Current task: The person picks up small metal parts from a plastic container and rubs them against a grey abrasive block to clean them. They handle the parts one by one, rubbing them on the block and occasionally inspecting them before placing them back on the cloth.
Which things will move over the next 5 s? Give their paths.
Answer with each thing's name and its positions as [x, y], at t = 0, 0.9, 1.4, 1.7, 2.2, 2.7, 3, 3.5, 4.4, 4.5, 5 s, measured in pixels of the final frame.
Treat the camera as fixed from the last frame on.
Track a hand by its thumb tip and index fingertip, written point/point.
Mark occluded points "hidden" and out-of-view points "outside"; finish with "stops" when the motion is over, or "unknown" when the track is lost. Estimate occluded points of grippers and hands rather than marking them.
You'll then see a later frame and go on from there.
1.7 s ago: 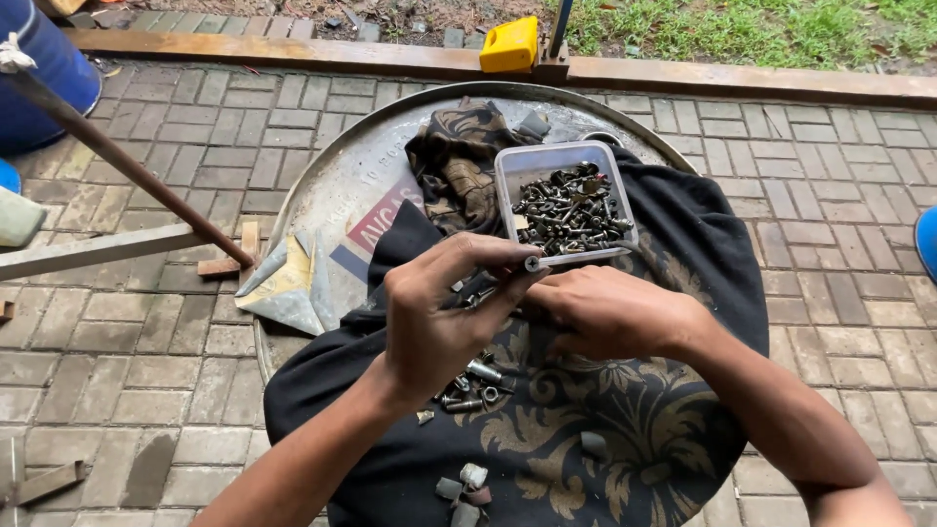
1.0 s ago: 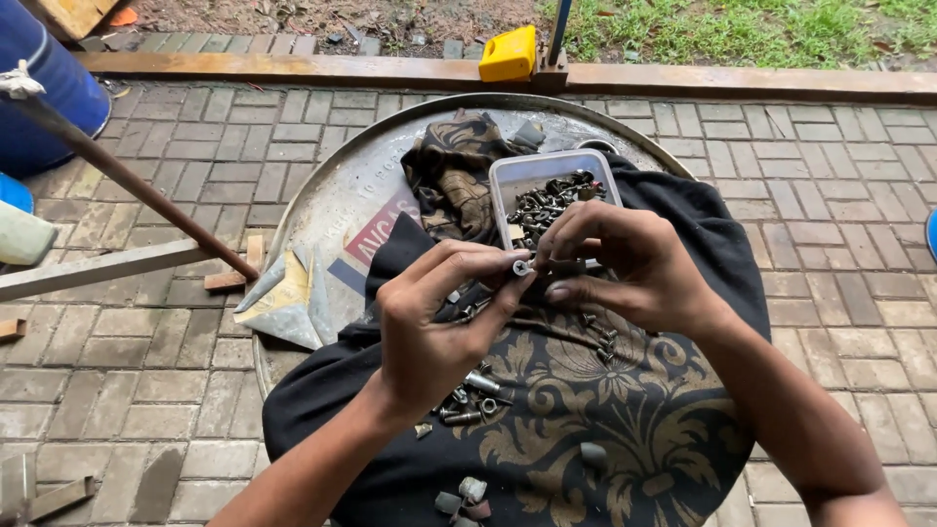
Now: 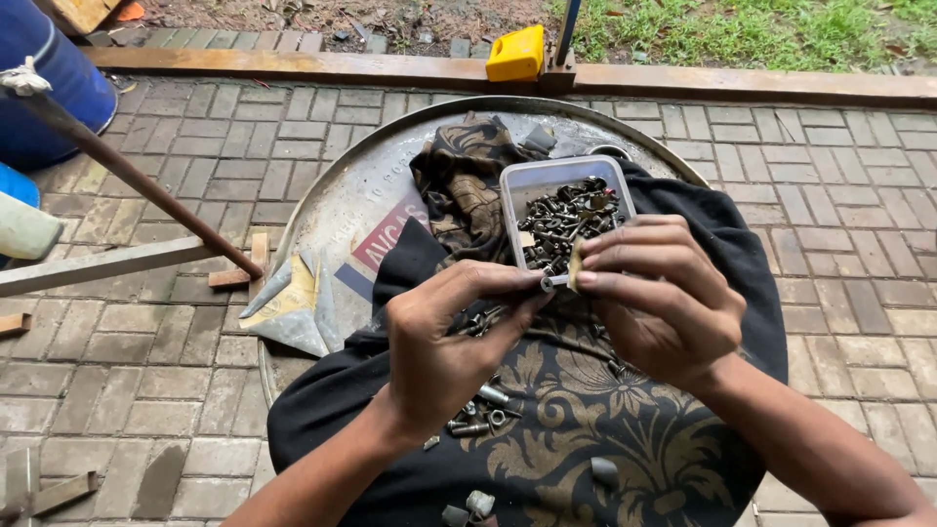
small tan sandpaper scrap: [575, 266] hidden hidden [551, 286] hidden hidden hidden [570, 273] [562, 285] [565, 279] [583, 249]
left hand: [539, 295]/[543, 277] [545, 302]/[544, 282] [542, 299]/[542, 284] [543, 300]/[541, 283] [549, 301]/[545, 288] [554, 308]/[549, 288] [546, 306]/[546, 287] [542, 303]/[546, 285] [540, 303]/[544, 291] [545, 310]/[547, 294] [533, 299]/[543, 289]
right hand: [573, 269]/[572, 284] [553, 319]/[548, 314] [560, 328]/[544, 323] [566, 298]/[554, 299] [571, 297]/[558, 292] [575, 300]/[556, 292] [570, 323]/[546, 321] [564, 320]/[545, 323] [568, 340]/[538, 339] [583, 289]/[561, 283] [604, 262]/[593, 254]

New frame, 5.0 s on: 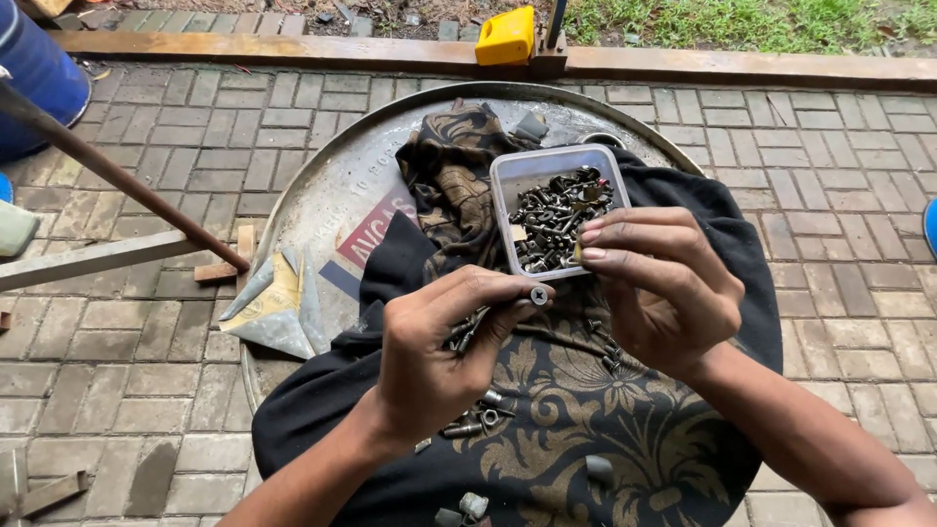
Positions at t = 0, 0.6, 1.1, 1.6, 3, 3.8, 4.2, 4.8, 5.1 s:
small metal bolt: [539, 296] [541, 291] [529, 270] [537, 275] [529, 276] [538, 285] [447, 338] [335, 404] [324, 398]
small tan sandpaper scrap: [580, 250] [559, 262] [543, 276] [557, 268] [538, 286] [549, 277] hidden hidden hidden
folded grey sandpaper sheet: [275, 306] [275, 306] [275, 306] [275, 306] [275, 306] [275, 306] [275, 306] [268, 310] [282, 280]
left hand: [528, 303]/[539, 293] [532, 305]/[539, 285] [532, 291]/[537, 276] [536, 295]/[533, 277] [527, 288]/[538, 276] [532, 299]/[545, 289] [493, 336]/[491, 318] [337, 414]/[331, 413] [327, 408]/[327, 408]
right hand: [602, 264]/[590, 255] [583, 280]/[568, 275] [556, 288]/[554, 273] [565, 279]/[575, 262] [545, 288]/[539, 300] [563, 268]/[542, 270] [506, 298]/[498, 250] [271, 373]/[290, 301] [329, 303]/[339, 296]

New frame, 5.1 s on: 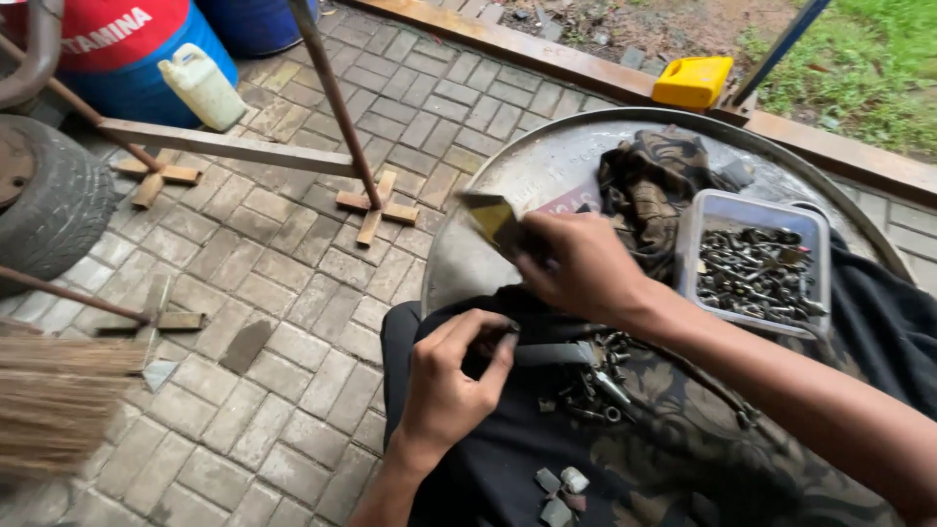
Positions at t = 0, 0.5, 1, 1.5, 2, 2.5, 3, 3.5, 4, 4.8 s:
small metal bolt: [511, 328] [713, 234] [721, 265] [708, 367] [767, 368] [762, 375] [757, 382] [753, 389] [672, 403] hidden
folded grey sandpaper sheet: [493, 222] [677, 297] [697, 353] [698, 417] [690, 415] [666, 445] [653, 459] [718, 419] [676, 422] [666, 410]
left hand: [511, 337]/[511, 337] [706, 250]/[703, 243] [720, 281]/[719, 271] [697, 361]/[701, 377] [700, 392]/[709, 366] [675, 389]/[655, 366] [652, 392]/[625, 382] [688, 395]/[664, 402] [662, 357]/[627, 355] [666, 357]/[630, 349]
right hand: [524, 256]/[535, 253] [719, 290]/[706, 297] [738, 316]/[751, 344] [714, 368]/[711, 356] [769, 374]/[761, 359] [715, 390]/[718, 378] [678, 410]/[690, 401] [756, 394]/[761, 382] [668, 406]/[680, 402] [652, 416]/[654, 399]

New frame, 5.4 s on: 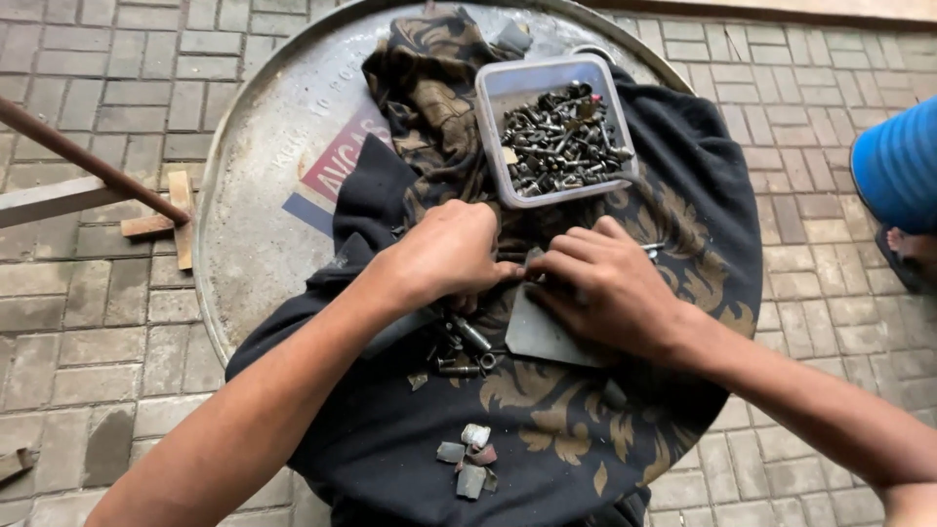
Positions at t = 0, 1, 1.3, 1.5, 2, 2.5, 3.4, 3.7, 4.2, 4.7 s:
small metal bolt: hidden hidden hidden hidden hidden hidden hidden hidden [600, 266] [532, 303]
left hand: [516, 262]/[483, 274] [519, 268]/[485, 277] [515, 259]/[484, 272] [516, 266]/[485, 278] [518, 251]/[480, 265] [520, 251]/[480, 255] [521, 257]/[485, 274] [520, 254]/[484, 271] [518, 250]/[483, 264] [522, 255]/[484, 274]
right hand: [535, 289]/[536, 273] [528, 303]/[538, 293] [536, 299]/[540, 284] [546, 302]/[543, 282] [539, 320]/[527, 294] [539, 324]/[522, 296] [538, 321]/[525, 293] [532, 355]/[513, 322] [601, 254]/[588, 273] [530, 310]/[533, 298]

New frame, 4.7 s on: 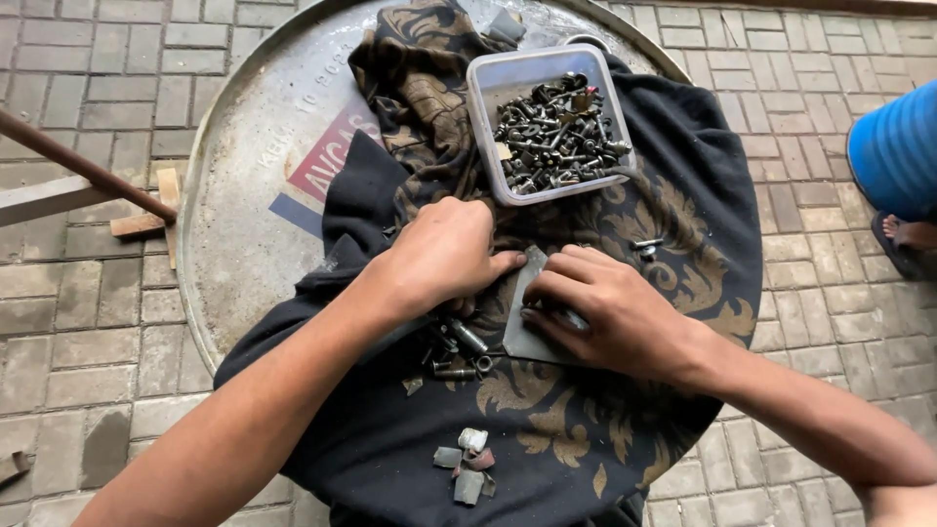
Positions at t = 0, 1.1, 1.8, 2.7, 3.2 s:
left hand: [518, 256]/[479, 275] [520, 248]/[479, 263] [517, 253]/[481, 264] [516, 247]/[478, 265] [514, 249]/[484, 256]

